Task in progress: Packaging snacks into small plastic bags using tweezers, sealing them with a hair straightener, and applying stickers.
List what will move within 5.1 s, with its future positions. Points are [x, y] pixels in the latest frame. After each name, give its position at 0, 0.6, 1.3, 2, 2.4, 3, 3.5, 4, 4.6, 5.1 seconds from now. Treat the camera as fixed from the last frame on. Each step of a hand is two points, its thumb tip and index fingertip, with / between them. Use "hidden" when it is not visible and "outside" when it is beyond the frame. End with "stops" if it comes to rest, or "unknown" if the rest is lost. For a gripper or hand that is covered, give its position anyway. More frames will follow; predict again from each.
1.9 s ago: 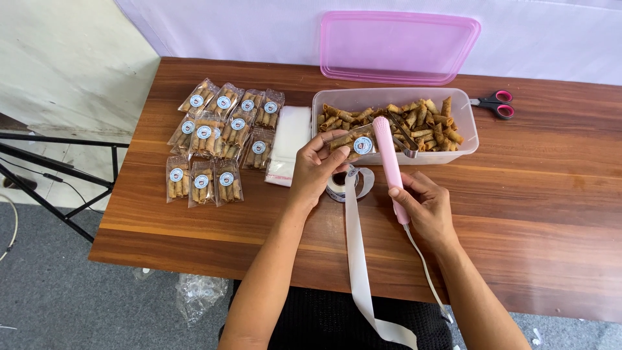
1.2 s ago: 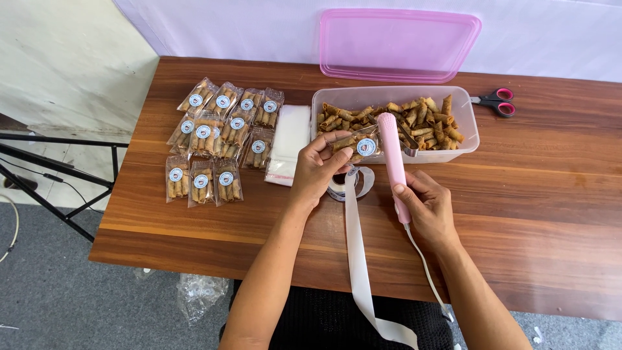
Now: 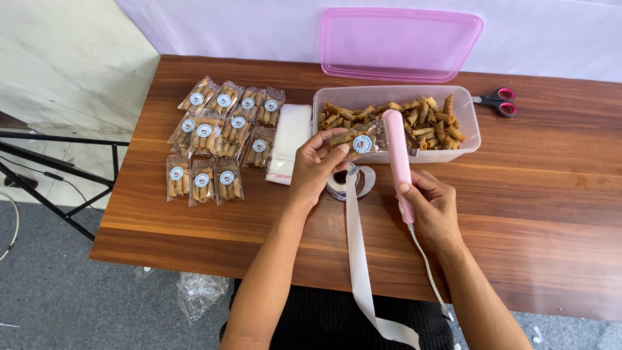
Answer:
pink hair straightener: [400, 167] [393, 169] [505, 174] [491, 184] stops
filled snack bag with sticker: [354, 144] [353, 145] [366, 155] [370, 160] [377, 174] [365, 186] [302, 175] [252, 145] [248, 141] [248, 141]
left hand: [349, 146]/[344, 128] [349, 147]/[344, 129] [358, 162]/[355, 146] [370, 172]/[369, 150] [382, 182]/[379, 153] [365, 158]/[367, 147] [293, 166]/[283, 144] [257, 172]/[254, 152] [276, 166]/[279, 155] [277, 159]/[283, 156]
right hand: [399, 186]/[394, 180] [395, 189]/[393, 177] [493, 185]/[518, 213] [454, 176]/[471, 157] [386, 160]/[387, 149] [364, 186]/[373, 166] [302, 176]/[310, 161] [261, 149]/[270, 135] [297, 160]/[294, 160] [292, 159]/[296, 161]

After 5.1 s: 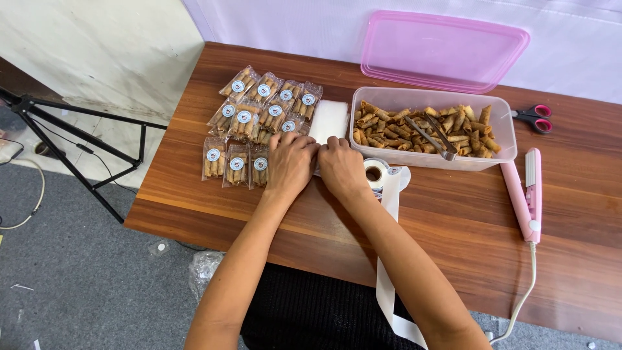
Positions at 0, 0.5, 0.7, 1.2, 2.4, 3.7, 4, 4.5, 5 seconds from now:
clear unlabelled plastic bag: hidden [317, 148] [328, 145] [386, 144] [409, 142] [375, 121] stops
metal tweezers: [431, 136] [431, 136] [431, 136] [431, 136] [431, 136] [437, 126] [436, 127] [444, 125] [464, 122]
left hand: [310, 152]/[316, 149] [305, 143]/[309, 141] [312, 145]/[312, 143] [370, 146]/[374, 139] [394, 137]/[396, 134] [360, 119]/[361, 115] stops
right hand: [326, 153]/[329, 156] [328, 155]/[326, 136] [344, 154]/[345, 135] [400, 152]/[401, 142] [428, 134]/[426, 138] [430, 142]/[452, 121] [430, 136]/[449, 119] [438, 134]/[452, 122] [485, 128]/[494, 122]

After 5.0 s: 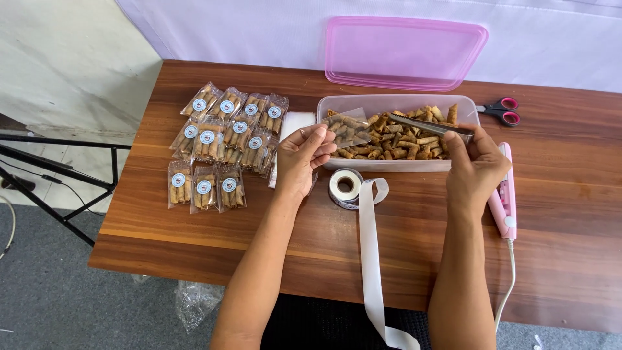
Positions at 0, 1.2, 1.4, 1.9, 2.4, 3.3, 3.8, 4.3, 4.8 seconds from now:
clear unlabelled plastic bag: [341, 131] [339, 130] [339, 130] [339, 129] [335, 134] [347, 144] [346, 143] [346, 142] [332, 128]
metal tweezers: [429, 126] [395, 143] [406, 141] [420, 143] [437, 134] [411, 146] [401, 144] [390, 147] [421, 127]
fried snack roll: hidden hidden hidden [379, 143] [379, 128] [352, 149] [343, 152] [334, 151] [324, 142]
left hand: [323, 131]/[324, 126] [321, 130]/[321, 125] [321, 131]/[321, 126] [320, 129]/[322, 126] [315, 128]/[320, 128] [331, 145]/[334, 133] [334, 141]/[333, 130] [336, 138]/[333, 128] [316, 129]/[313, 121]
right hand: [450, 131]/[458, 125] [394, 152]/[405, 139] [415, 146]/[427, 133] [435, 147]/[441, 135] [461, 136]/[466, 128] [436, 146]/[441, 132] [425, 147]/[435, 133] [413, 149]/[424, 135] [428, 137]/[444, 124]

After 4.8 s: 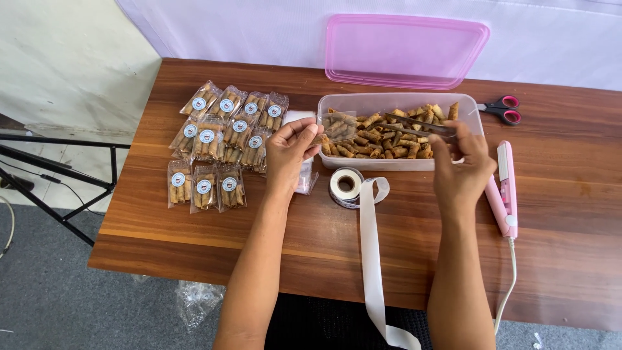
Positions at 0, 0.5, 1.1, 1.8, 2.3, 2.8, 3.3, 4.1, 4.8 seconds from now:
clear unlabelled plastic bag: [331, 127] [332, 130] [332, 129] [332, 130] [332, 131] [331, 130] [332, 127] [342, 139] [329, 126]
metal tweezers: [421, 125] [388, 130] [385, 132] [417, 125] [438, 124] [449, 127] [425, 129] [381, 140] [410, 126]
fried snack roll: hidden hidden hidden hidden [401, 115] [401, 116] [372, 120] [331, 132] [321, 129]
left hand: [315, 128]/[313, 120] [317, 129]/[314, 120] [318, 129]/[316, 120] [318, 130]/[315, 121] [319, 132]/[318, 124] [317, 130]/[317, 123] [315, 129]/[315, 121] [329, 136]/[326, 124] [313, 128]/[310, 119]
right hand: [428, 136]/[444, 123] [393, 141]/[393, 132] [391, 144]/[389, 134] [416, 133]/[426, 124] [455, 135]/[456, 132] [466, 133]/[468, 132] [450, 136]/[453, 130] [406, 143]/[412, 134] [434, 135]/[443, 126]

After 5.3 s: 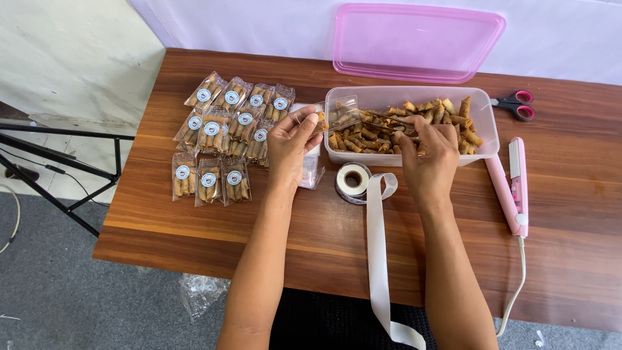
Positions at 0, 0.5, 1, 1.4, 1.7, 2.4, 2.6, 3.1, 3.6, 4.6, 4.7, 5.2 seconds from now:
clear unlabelled plastic bag: [331, 115] [332, 116] [333, 116] [332, 117] [334, 116] [337, 122] [338, 122] [343, 125] [347, 129] [341, 122] [342, 121] [336, 122]
metal tweezers: [394, 122] [422, 120] [398, 121] [421, 119] [429, 133] [448, 124] [443, 125] [435, 127] [415, 126] [403, 127] [404, 126] [396, 129]
fried snack roll: [322, 119] [322, 120] [324, 120] [323, 120] [324, 119] [326, 122] [327, 122] [331, 125] [336, 128] hidden hidden hidden
fried snack roll: hidden hidden hidden hidden [384, 129] [389, 117] [384, 119] [376, 122] [355, 119] [345, 113] [347, 112] [339, 116]
left hand: [314, 117]/[311, 108] [314, 117]/[310, 109] [316, 118]/[312, 109] [315, 118]/[311, 110] [317, 120]/[316, 111] [320, 122]/[320, 117] [320, 122]/[320, 117] [324, 123]/[326, 116] [331, 127]/[328, 115] [325, 125]/[322, 112] [328, 126]/[325, 112] [324, 129]/[322, 115]
right hand: [398, 133]/[407, 119] [434, 126]/[445, 118] [406, 130]/[419, 117] [429, 129]/[443, 117] [442, 139]/[450, 125] [474, 129]/[481, 118] [470, 130]/[477, 118] [462, 132]/[467, 118] [437, 129]/[448, 118] [429, 134]/[439, 126] [432, 135]/[440, 126] [422, 136]/[430, 128]

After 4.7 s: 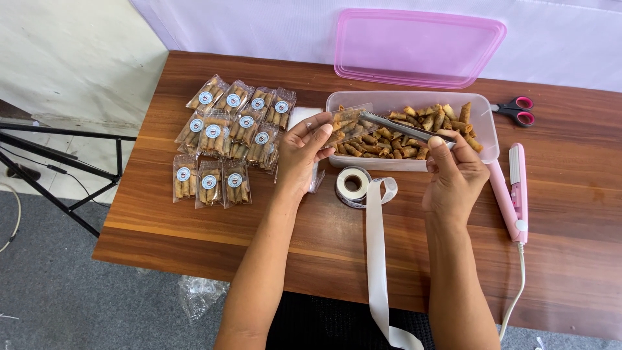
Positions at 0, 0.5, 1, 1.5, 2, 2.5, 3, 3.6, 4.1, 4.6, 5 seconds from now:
clear unlabelled plastic bag: [344, 123] [338, 125] [332, 127] [328, 129] [333, 131] [338, 132] [345, 132] [352, 142] [353, 143] [352, 141] [349, 137]
metal tweezers: [405, 129] [397, 132] [391, 135] [385, 138] [389, 140] [397, 138] [396, 138] [398, 139] [391, 139] [396, 137] [398, 136]
fried snack roll: [349, 115] [341, 119] [333, 122] [326, 125] [332, 127] [340, 126] [342, 126] [341, 134] [332, 135] [338, 133] [338, 130]
left hand: [331, 128]/[327, 115] [326, 131]/[324, 118] [323, 129]/[322, 116] [316, 128]/[317, 119] [321, 131]/[322, 121] [328, 133]/[329, 122] [333, 137]/[333, 121] [340, 143]/[339, 127] [342, 142]/[341, 125] [345, 142]/[341, 123] [338, 139]/[337, 124]
right hand: [433, 139]/[441, 130] [424, 140]/[432, 132] [419, 142]/[429, 133] [411, 147]/[424, 135] [416, 150]/[430, 137] [424, 144]/[434, 133] [422, 146]/[433, 134] [426, 142]/[435, 132] [418, 144]/[428, 132] [422, 144]/[434, 132] [424, 143]/[436, 131]

